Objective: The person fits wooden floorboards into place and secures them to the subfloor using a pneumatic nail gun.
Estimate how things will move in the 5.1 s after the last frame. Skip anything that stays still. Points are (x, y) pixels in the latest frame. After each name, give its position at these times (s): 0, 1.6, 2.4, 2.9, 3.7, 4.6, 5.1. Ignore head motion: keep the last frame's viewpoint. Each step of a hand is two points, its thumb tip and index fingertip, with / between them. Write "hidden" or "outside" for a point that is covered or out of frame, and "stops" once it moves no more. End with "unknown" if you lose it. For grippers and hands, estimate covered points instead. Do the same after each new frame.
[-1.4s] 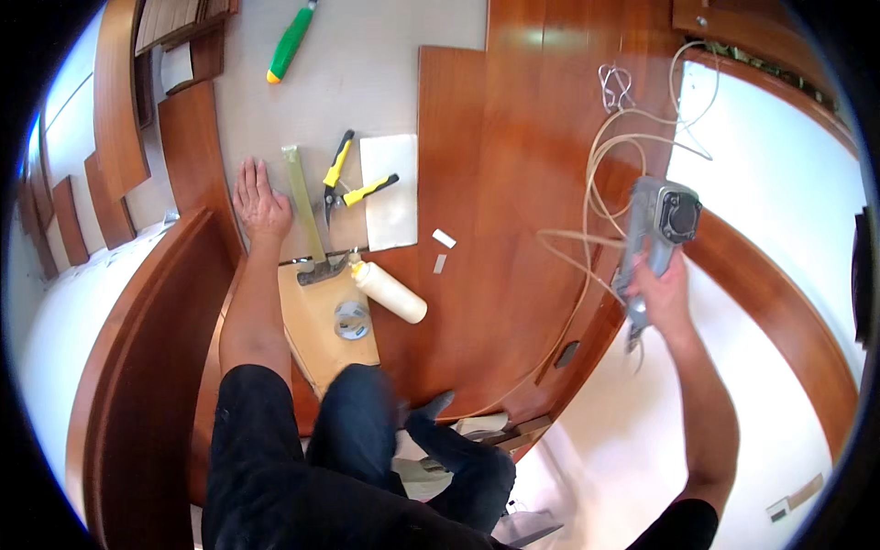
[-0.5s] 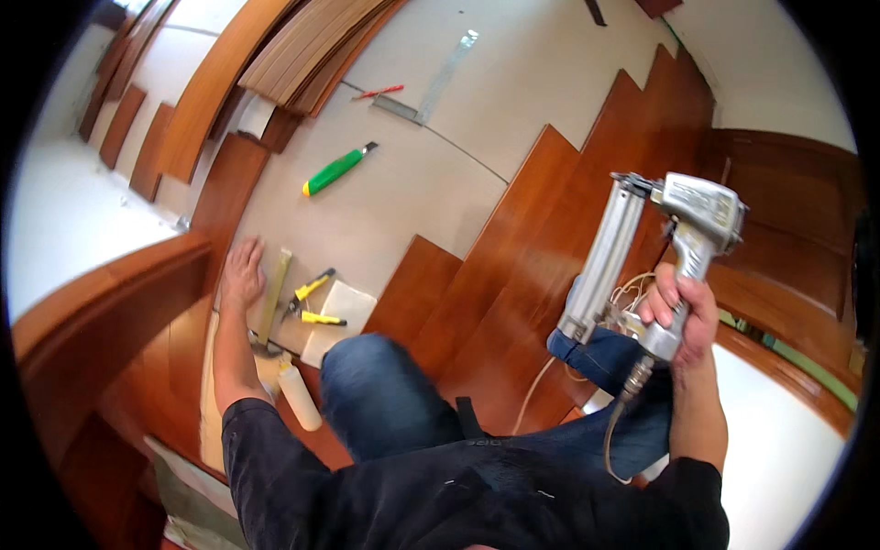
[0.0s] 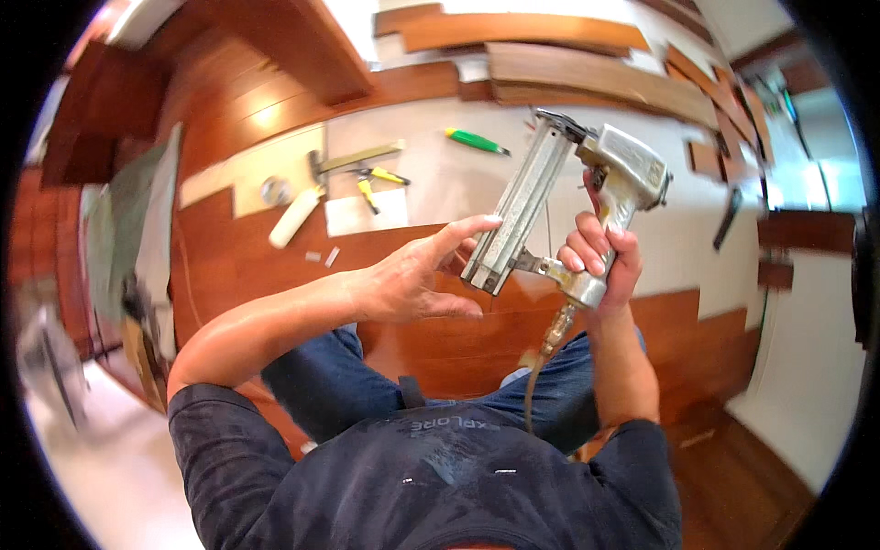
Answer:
silver pneumatic nail gun: (584, 199) (623, 211) (670, 196) (639, 230) (627, 222) (636, 261) (612, 283)
small strip of nails: hidden hidden (313, 342) (385, 408) hidden hidden hidden
beige air hose: (531, 392) (591, 345) (303, 451) (303, 451) (303, 451) (602, 332) (573, 345)
left hand: (477, 320)/(501, 227) (491, 204)/(538, 190) (281, 340)/(281, 292) (372, 401)/(367, 396) (340, 467)/(349, 456) (258, 257)/(262, 251) (312, 159)/(324, 156)
right hand: (618, 230)/(589, 175) (616, 261)/(618, 258) (671, 207)/(660, 179) (668, 204)/(664, 211) (649, 197)/(646, 203) (656, 259)/(653, 261) (630, 287)/(624, 280)

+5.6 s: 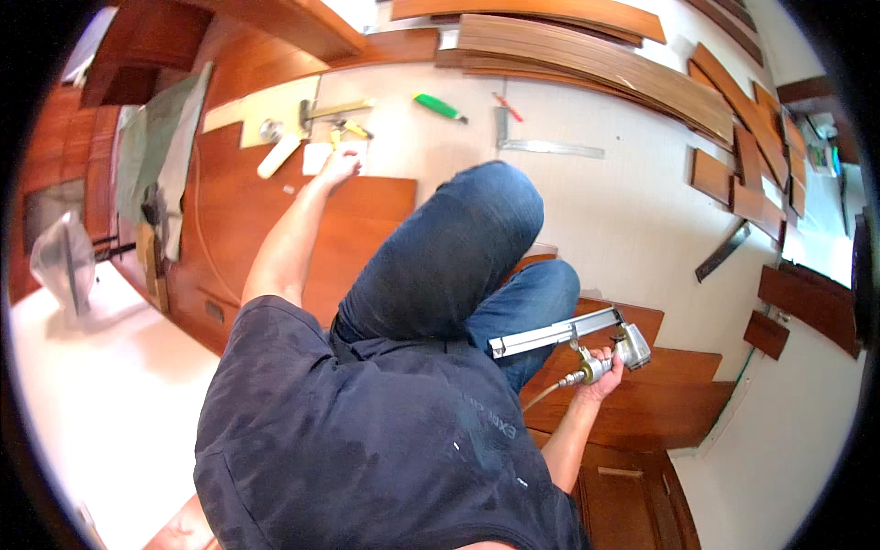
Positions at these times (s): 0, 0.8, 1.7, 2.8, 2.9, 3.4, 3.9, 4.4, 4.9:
silver pneumatic nail gun: (601, 346) (645, 231) (655, 322) (651, 420) (653, 417) (649, 418) (641, 420) (654, 417) (652, 415)
claw hammer: (330, 110) (327, 119) (491, 114) (619, 193) (616, 189) (636, 187) (647, 202) stops
short wooden floorboard piece: hidden hidden hidden (745, 167) (745, 167) (745, 167) (745, 167) (726, 139) (731, 343)
beige air hose: (540, 396) (595, 342) (544, 445) (546, 443) (548, 440) (564, 416) (576, 420) (590, 405) (599, 405)
left hand: (357, 158)/(357, 154) (353, 113)/(354, 116) (422, 148)/(428, 142) (571, 197)/(572, 192) (566, 196)/(570, 190) (610, 187)/(611, 184) (713, 188)/(715, 176) (720, 129)/(716, 125) (732, 325)/(730, 329)
right hand: (618, 352)/(611, 352) (642, 250)/(644, 218) (640, 338)/(652, 331) (638, 420)/(655, 425) (640, 417)/(658, 422) (644, 411)/(656, 421) (637, 411)/(650, 421) (655, 396)/(665, 408) (672, 361)/(683, 364)

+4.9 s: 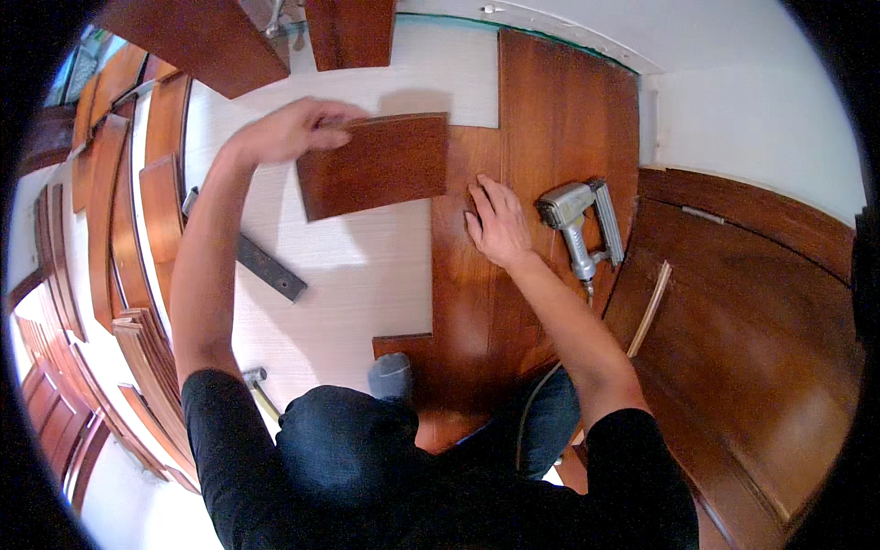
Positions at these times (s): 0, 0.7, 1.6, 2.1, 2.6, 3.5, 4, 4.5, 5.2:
short wooden floorboard piece: (374, 165) (441, 112) (470, 56) (485, 51) (479, 44) (472, 31) (460, 60) outside outside
left hand: (346, 140)/(365, 121) (370, 171)/(362, 173) (434, 69)/(428, 61) (442, 75)/(428, 56) (442, 85)/(422, 75) (447, 89)/(423, 98) (465, 68)/(441, 69) (376, 194)/(342, 155) (219, 349)/(198, 331)
right hand: (472, 215)/(476, 185) (472, 225)/(471, 203) (473, 224)/(471, 202) (474, 224)/(471, 204) (473, 226)/(471, 207) (474, 228)/(471, 209) (479, 220)/(478, 201) (474, 200)/(473, 172) (465, 305)/(468, 268)

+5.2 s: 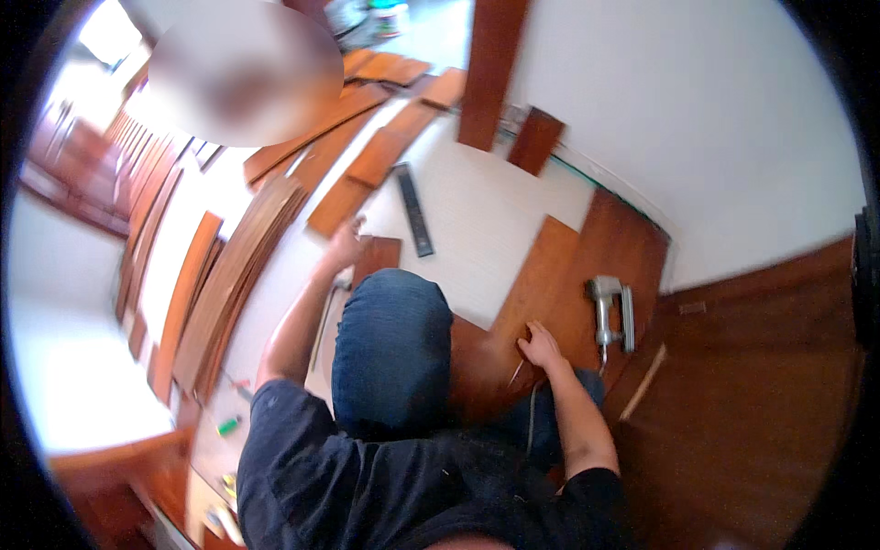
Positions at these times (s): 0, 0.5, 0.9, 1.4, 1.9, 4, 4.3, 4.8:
short wooden floorboard piece: (375, 157) (375, 157) (375, 157) (375, 157) (375, 157) (375, 157) (375, 157) (400, 163)
right hand: (520, 340)/(532, 322) (558, 310)/(560, 300) unknown

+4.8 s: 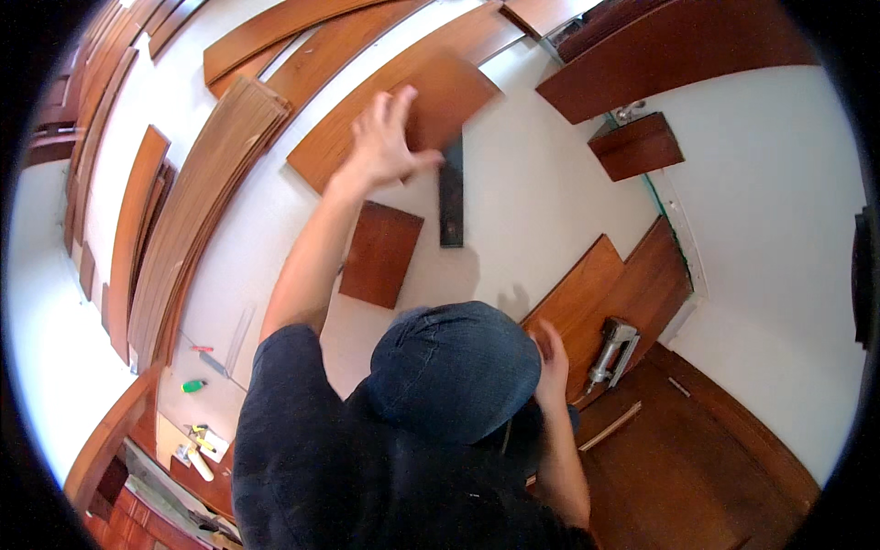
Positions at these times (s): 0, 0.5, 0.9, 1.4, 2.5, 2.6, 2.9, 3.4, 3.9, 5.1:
short wooden floorboard piece: (381, 254) (380, 252) (408, 260) (543, 272) (531, 273) (532, 274) (522, 231) (507, 186) stops
short wooden floorboard piece: (443, 99) (538, 272) (536, 282) (553, 280) (543, 280) (543, 282) (568, 263) (621, 255) (631, 224) (629, 221)
left hand: (433, 159)/(408, 90) (383, 233)/(353, 202) (404, 248)/(399, 234) (526, 257)/(537, 246) (514, 256)/(534, 242) (514, 257)/(534, 243) (510, 234)/(520, 219) (499, 174)/(484, 161) (496, 175)/(476, 162) (494, 174)/(475, 163)
right hand: (527, 342)/(537, 323) (543, 289)/(549, 279) (530, 298)/(537, 288) (549, 299)/(559, 284) (536, 294)/(543, 279) (536, 293)/(543, 279) (560, 286)/(563, 281) (634, 266)/(633, 268) (638, 228)/(647, 237) (565, 297)/(588, 290)

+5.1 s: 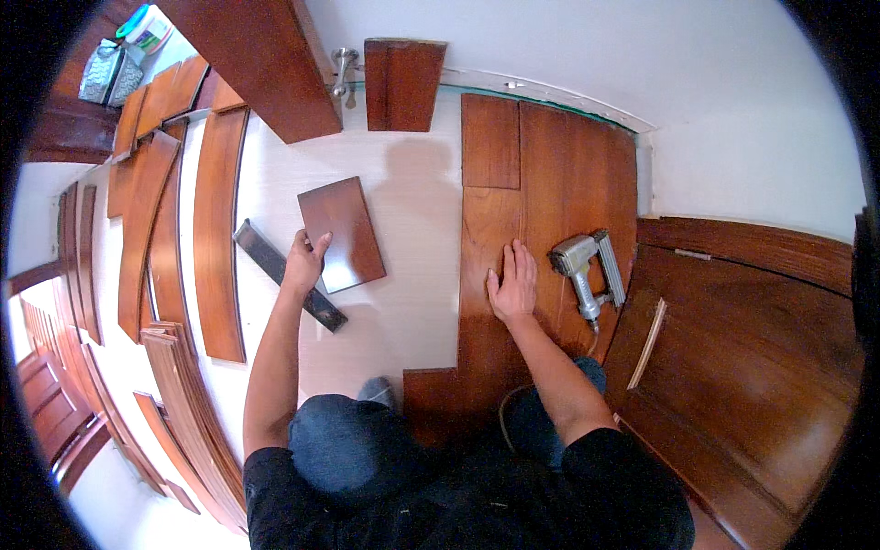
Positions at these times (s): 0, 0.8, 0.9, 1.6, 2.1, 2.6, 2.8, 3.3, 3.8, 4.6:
short wooden floorboard piece: (491, 142) (493, 151) (492, 153) (486, 148) (490, 155) (497, 140) (495, 140) (494, 140) (499, 137) (349, 327)
left hand: (329, 235)/(317, 235) (501, 122)/(492, 97) (503, 124)/(494, 99) (469, 130)/(451, 137) (478, 147)/(467, 153) (487, 151)/(470, 148) (476, 147)/(466, 145) (476, 150)/(463, 157) (490, 137)/(470, 129) (328, 324)/(315, 283)
right hand: (491, 268)/(509, 242) (489, 281)/(502, 256) (489, 280)/(501, 256) (489, 285)/(502, 259) (495, 276)/(506, 251) (504, 264)/(514, 242) (502, 265)/(512, 243) (501, 265)/(511, 243) (504, 264)/(513, 240) (504, 252)/(514, 223)

